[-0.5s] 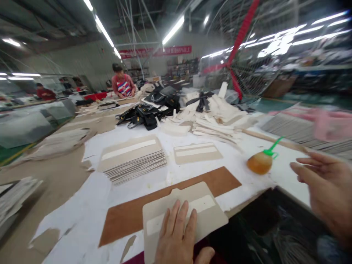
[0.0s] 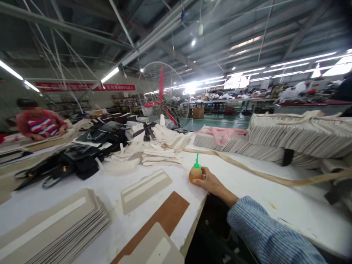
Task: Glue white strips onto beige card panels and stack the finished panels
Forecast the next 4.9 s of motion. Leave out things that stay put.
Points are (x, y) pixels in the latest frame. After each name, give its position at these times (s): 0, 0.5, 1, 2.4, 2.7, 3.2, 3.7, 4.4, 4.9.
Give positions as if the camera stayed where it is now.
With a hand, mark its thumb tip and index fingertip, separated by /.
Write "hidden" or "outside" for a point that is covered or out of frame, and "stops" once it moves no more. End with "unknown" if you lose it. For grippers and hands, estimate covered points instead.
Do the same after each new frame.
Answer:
amber glue bottle with green nozzle: (196, 175) (195, 187) (172, 233) outside outside outside (124, 254) (142, 232) (156, 217)
right hand: (193, 175)/(195, 170) (192, 182)/(189, 177) (162, 235)/(162, 220) outside outside outside outside (131, 252)/(125, 239) (145, 234)/(144, 219)

